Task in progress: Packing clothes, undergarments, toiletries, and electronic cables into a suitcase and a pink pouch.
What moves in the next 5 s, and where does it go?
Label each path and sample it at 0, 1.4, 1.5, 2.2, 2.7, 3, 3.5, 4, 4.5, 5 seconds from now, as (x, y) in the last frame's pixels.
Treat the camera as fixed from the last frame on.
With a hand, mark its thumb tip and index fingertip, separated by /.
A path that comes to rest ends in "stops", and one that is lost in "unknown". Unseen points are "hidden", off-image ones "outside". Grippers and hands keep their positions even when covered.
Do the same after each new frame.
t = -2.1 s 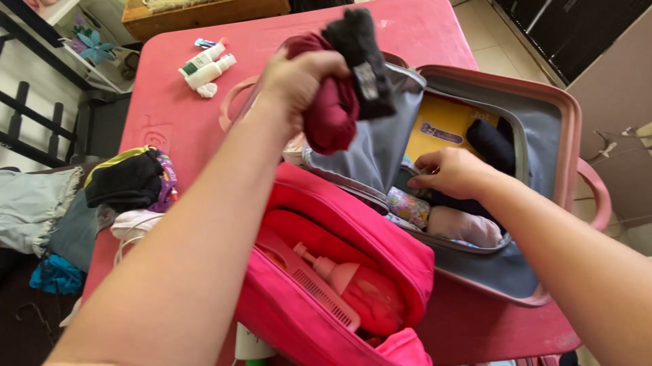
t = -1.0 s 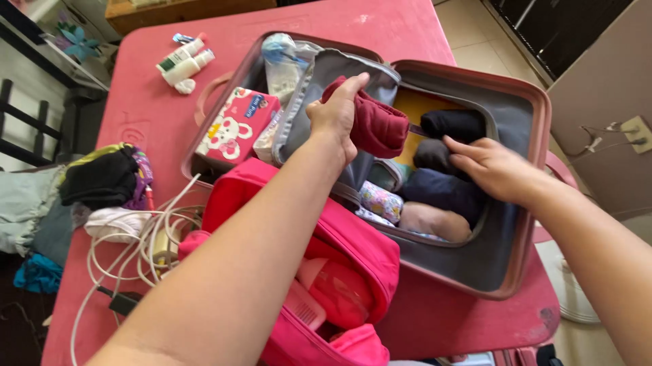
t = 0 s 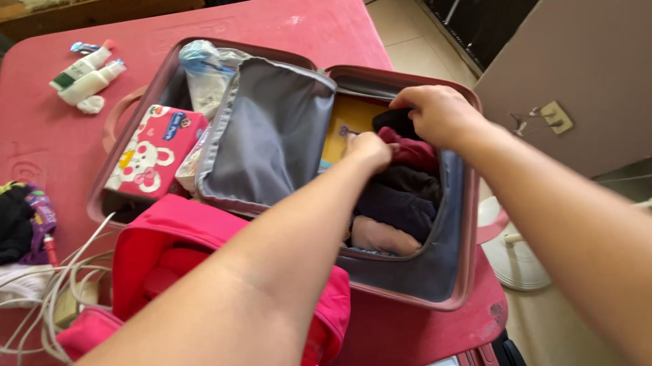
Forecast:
maroon rolled garment: (410, 151) (410, 138) (409, 142) stops
black rolled garment: (393, 121) (379, 164) (378, 166) (367, 141) stops
pale pink rolled underwear: (20, 285) (20, 285) (20, 285) (39, 275) outside (363, 158) (357, 181) (335, 185) (341, 183) (347, 187)
left hand: (399, 146)/(367, 141) (367, 148)/(380, 139) (362, 164)/(385, 147) (40, 161)/(51, 164) (0, 96)/(22, 90) (350, 152)/(337, 118) (342, 160)/(368, 123) (346, 157)/(378, 128) (336, 192)/(370, 130) (102, 125)/(92, 94)
right hand: (411, 115)/(393, 103) (425, 150)/(423, 138) (420, 147)/(422, 139) (348, 142)/(368, 114) (341, 137)/(348, 117) (383, 150)/(380, 141) (364, 184)/(365, 165) (339, 180)/(344, 178) (352, 187)/(352, 182) (372, 155)/(379, 136)

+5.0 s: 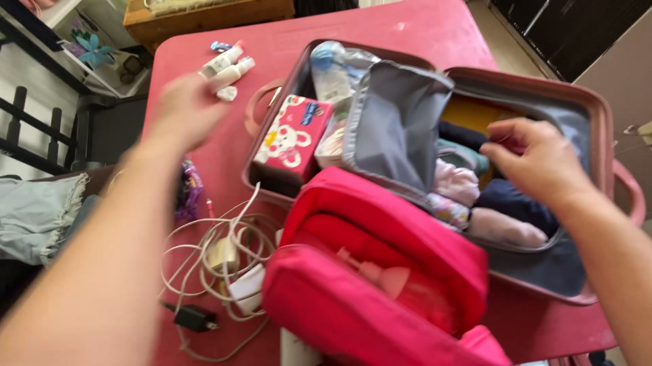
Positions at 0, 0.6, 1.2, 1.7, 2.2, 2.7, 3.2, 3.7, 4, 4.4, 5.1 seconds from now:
black, yellow and purple garment bundle: (186, 191) (121, 186) (296, 67) (559, 118) (539, 68) (492, 130) (481, 135) (501, 121) (493, 129) (493, 112) (477, 115)
left hand: (235, 113)/(228, 86) (125, 181)/(98, 166) (304, 13)/(312, 10) (512, 134)/(560, 85) (509, 58)/(524, 32) (480, 102)/(457, 118) (464, 112)/(473, 115) (501, 131)/(490, 103) (494, 136)/(455, 115) (472, 150)/(501, 115) (453, 133)/(464, 114)
right hand: (483, 153)/(488, 135) (414, 184)/(424, 158) (374, 116)/(356, 116) (627, 74)/(532, 77) (533, 70)/(535, 33) (493, 118)/(489, 123) (477, 124)/(477, 134) (480, 115)/(473, 125) (488, 110)/(496, 120) (490, 126)/(497, 126) (494, 148)/(503, 147)

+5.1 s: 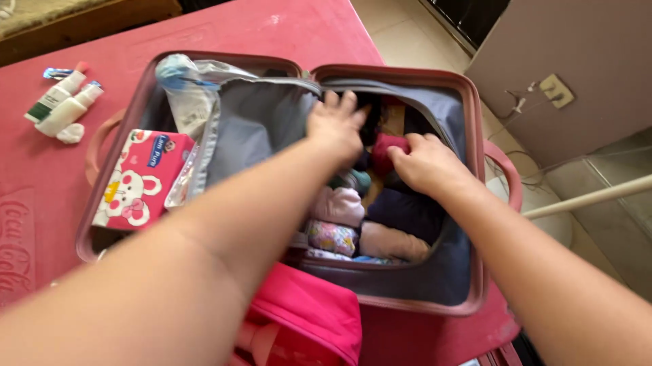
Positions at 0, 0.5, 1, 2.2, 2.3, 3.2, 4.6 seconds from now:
maroon rolled garment: (390, 153) (382, 170) (423, 163) stops
black, yellow and purple garment bundle: (365, 117) (368, 110) (365, 134) stops
folded pale pink bras: hidden hidden hidden outside outside (210, 65) (403, 48)
left hand: (354, 133)/(365, 108) (364, 147)/(364, 114) (7, 207)/(19, 180) outside outside outside (397, 42)/(393, 29)
right hand: (393, 149)/(407, 142) (391, 191)/(391, 174) (101, 223)/(126, 173) outside outside (288, 177)/(307, 104) (412, 166)/(428, 157)

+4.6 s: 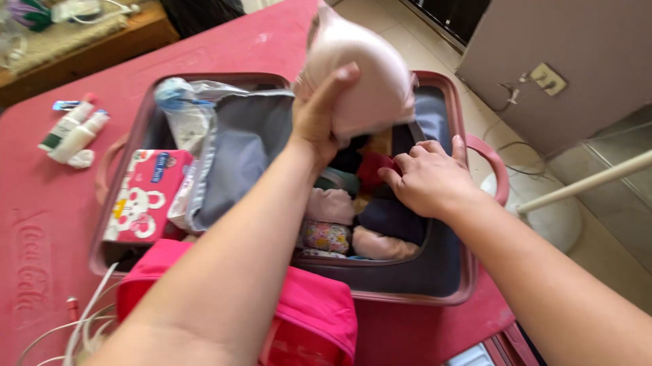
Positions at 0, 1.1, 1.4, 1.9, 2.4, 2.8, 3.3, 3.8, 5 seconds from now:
maroon rolled garment: (378, 167) (378, 167) (381, 164) (385, 158) (390, 153) (382, 157) (389, 103) (400, 107) (391, 100)
folded pale pink bras: (359, 79) (384, 121) (359, 125) (368, 135) (316, 64) (312, 86) (317, 98) (316, 102) (399, 179)
left hand: (351, 76)/(351, 64) (371, 101)/(377, 105) (321, 110)/(357, 110) (333, 106)/(369, 116) (254, 47)/(303, 34) (250, 68)/(299, 63) (259, 81)/(310, 79) (256, 86)/(302, 79) (393, 151)/(398, 145)
right hand: (385, 175)/(401, 165) (416, 114)/(404, 119) (369, 115)/(372, 125) (379, 123)/(371, 129) (401, 170)/(397, 147) (406, 221)/(378, 138) (390, 152)/(386, 106) (378, 155)/(383, 103) (431, 150)/(414, 138)

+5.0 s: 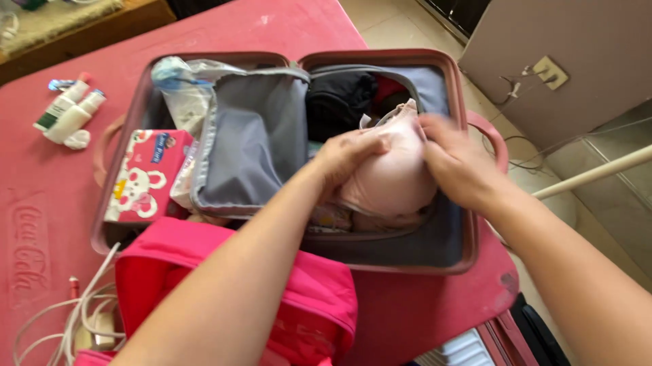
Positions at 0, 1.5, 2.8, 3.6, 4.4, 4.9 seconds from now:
folded pale pink bras: (392, 171) (386, 180) (397, 182) (405, 156) (407, 181) (413, 177)
left hand: (386, 142)/(392, 136) (386, 134)/(383, 161) (401, 190)/(406, 146) (399, 190)/(404, 110) (427, 185)/(426, 144) (428, 179)/(401, 138)
right hand: (425, 142)/(409, 129) (405, 119)/(405, 96) (410, 143)/(401, 140) (389, 228)/(403, 217) (446, 207)/(429, 193) (451, 199)/(444, 203)

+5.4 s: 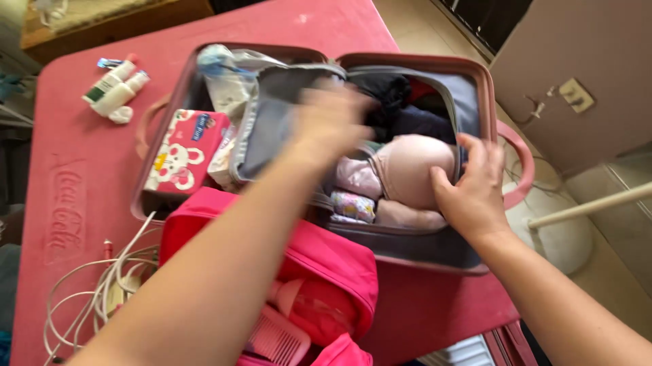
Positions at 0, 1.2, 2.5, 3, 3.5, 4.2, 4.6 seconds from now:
gray suitcase divider flap: (285, 122) (400, 148) (405, 135) stops
bright pink pouch: (280, 280) (280, 280) (253, 314) (262, 316) (242, 350) outside (73, 183)
left hand: (368, 137)/(365, 104) (469, 208)/(467, 208) (28, 263)/(47, 227) (150, 365)/(184, 245) (147, 331)/(165, 285) outside/(6, 195) (22, 180)/(37, 177)
right hand: (436, 168)/(462, 135) (411, 138)/(415, 107) (218, 343)/(265, 221) (267, 312)/(295, 292) (216, 352)/(218, 325) outside (88, 158)/(113, 155)

